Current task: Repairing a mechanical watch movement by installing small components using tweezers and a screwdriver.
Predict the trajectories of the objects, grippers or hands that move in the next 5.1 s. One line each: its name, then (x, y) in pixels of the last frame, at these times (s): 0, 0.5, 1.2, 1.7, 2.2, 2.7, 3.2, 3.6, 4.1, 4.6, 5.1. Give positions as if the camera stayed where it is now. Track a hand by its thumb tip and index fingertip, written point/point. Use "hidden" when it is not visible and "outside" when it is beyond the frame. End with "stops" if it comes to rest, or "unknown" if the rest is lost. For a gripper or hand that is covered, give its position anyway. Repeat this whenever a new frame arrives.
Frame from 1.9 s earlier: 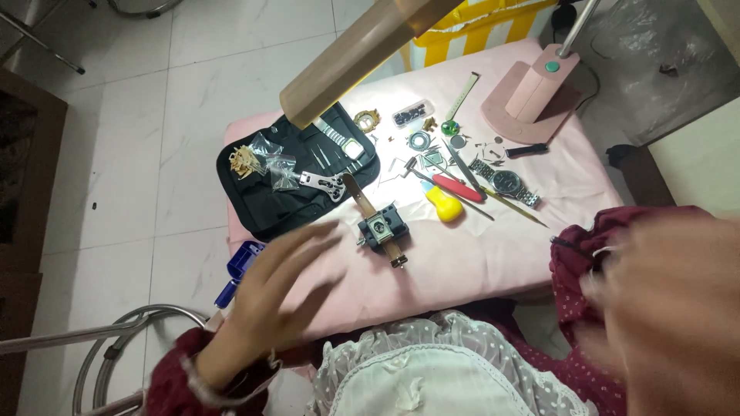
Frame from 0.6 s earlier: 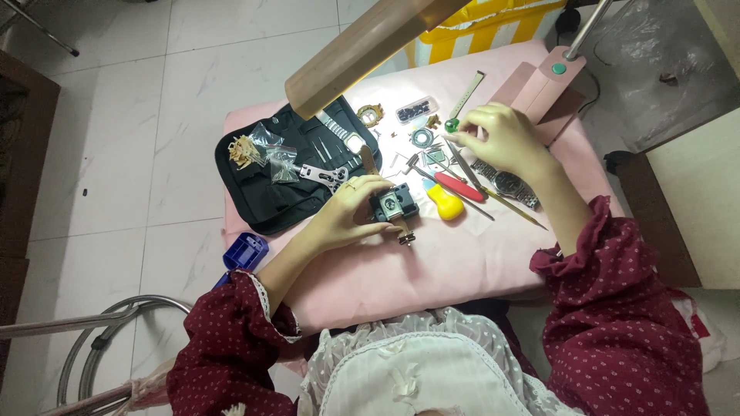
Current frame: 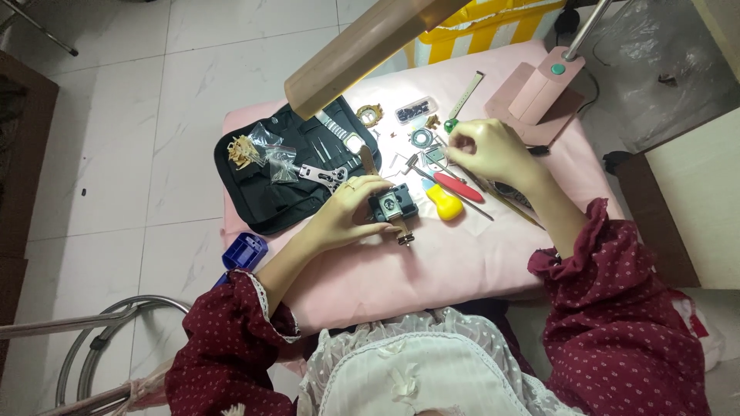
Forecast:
metal tweezers: (460, 162) (419, 182) (418, 196) stops
right hand: (449, 153)/(452, 148) (420, 182)/(420, 175) (420, 194)/(431, 196) (421, 196)/(431, 193) (419, 199)/(432, 199) (417, 202)/(430, 203) (419, 202)/(428, 202) stops

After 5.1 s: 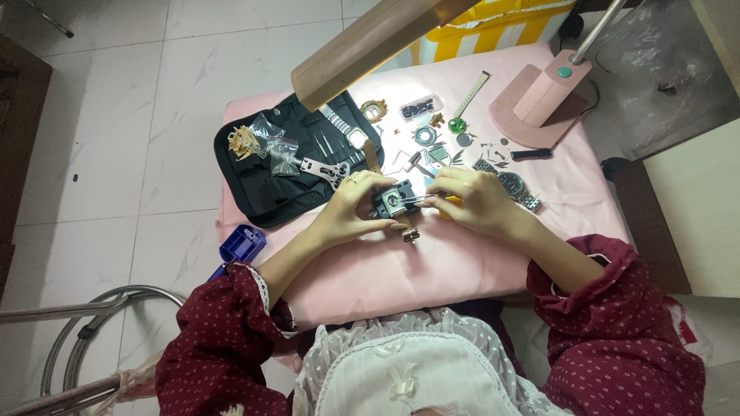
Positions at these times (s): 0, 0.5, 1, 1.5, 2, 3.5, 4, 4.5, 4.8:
metal tweezers: (423, 199) (423, 199) (422, 194) (418, 190) stops
right hand: (429, 199)/(428, 197) (429, 199)/(430, 196) (427, 196)/(438, 194) (422, 195)/(432, 189) (417, 189)/(420, 184) (419, 188)/(421, 193) (419, 188)/(432, 193) (416, 189)/(425, 202) (418, 185)/(430, 202)

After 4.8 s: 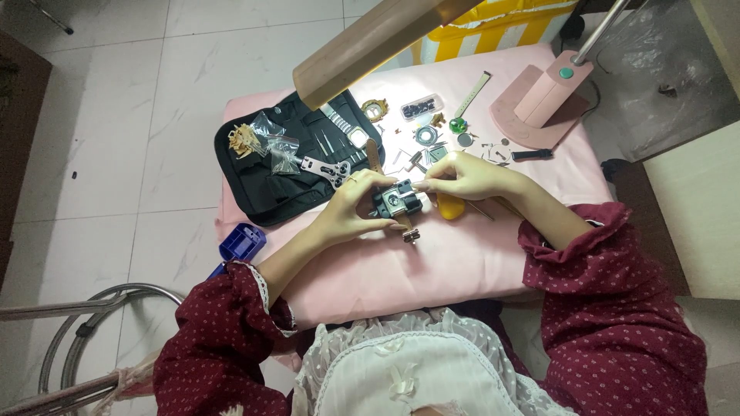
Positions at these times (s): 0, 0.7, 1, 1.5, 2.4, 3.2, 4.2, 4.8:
metal tweezers: (421, 185) (422, 188) (417, 191) (417, 190) hidden (413, 206) stops
right hand: (419, 185)/(431, 202) (424, 189)/(422, 185) (423, 187)/(422, 190) (420, 184)/(422, 194) (422, 196)/(419, 200) (431, 208)/(428, 207) (421, 205)/(426, 208) (419, 209)/(422, 203)

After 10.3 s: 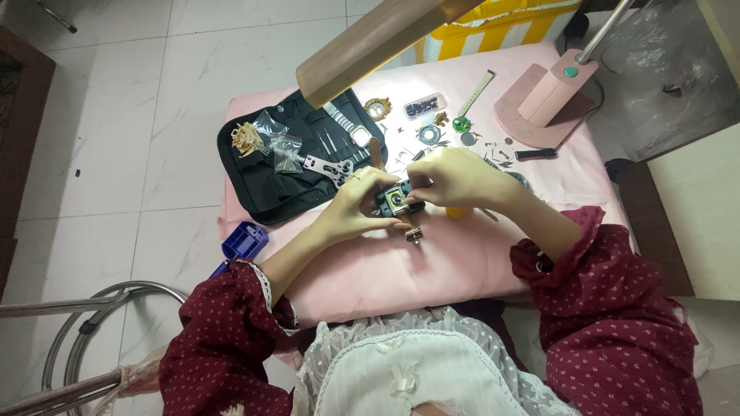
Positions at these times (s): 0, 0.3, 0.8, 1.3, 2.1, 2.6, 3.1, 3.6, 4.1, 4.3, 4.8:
metal tweezers: (412, 194) (418, 191) (449, 154) (418, 185) (418, 194) (414, 194) stops
right hand: (416, 196)/(419, 185) (418, 190)/(426, 186) (445, 159)/(456, 155) (417, 191)/(410, 179) (423, 192)/(419, 180) (419, 191)/(419, 183) (415, 193)/(411, 183) (417, 194)/(415, 184) (423, 190)/(419, 187) (419, 189)/(421, 183) (421, 195)/(423, 191)

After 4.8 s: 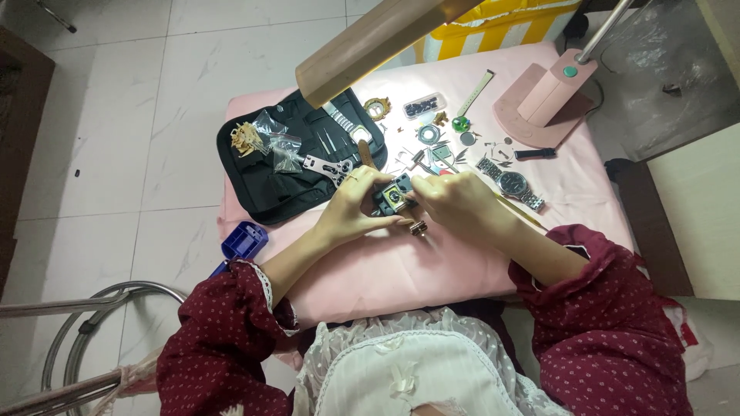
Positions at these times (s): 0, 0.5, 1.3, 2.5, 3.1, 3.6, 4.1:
right hand: (420, 195)/(422, 191) (426, 199)/(420, 196) (429, 196)/(425, 198) (427, 199)/(426, 202) (416, 201)/(428, 205) stops

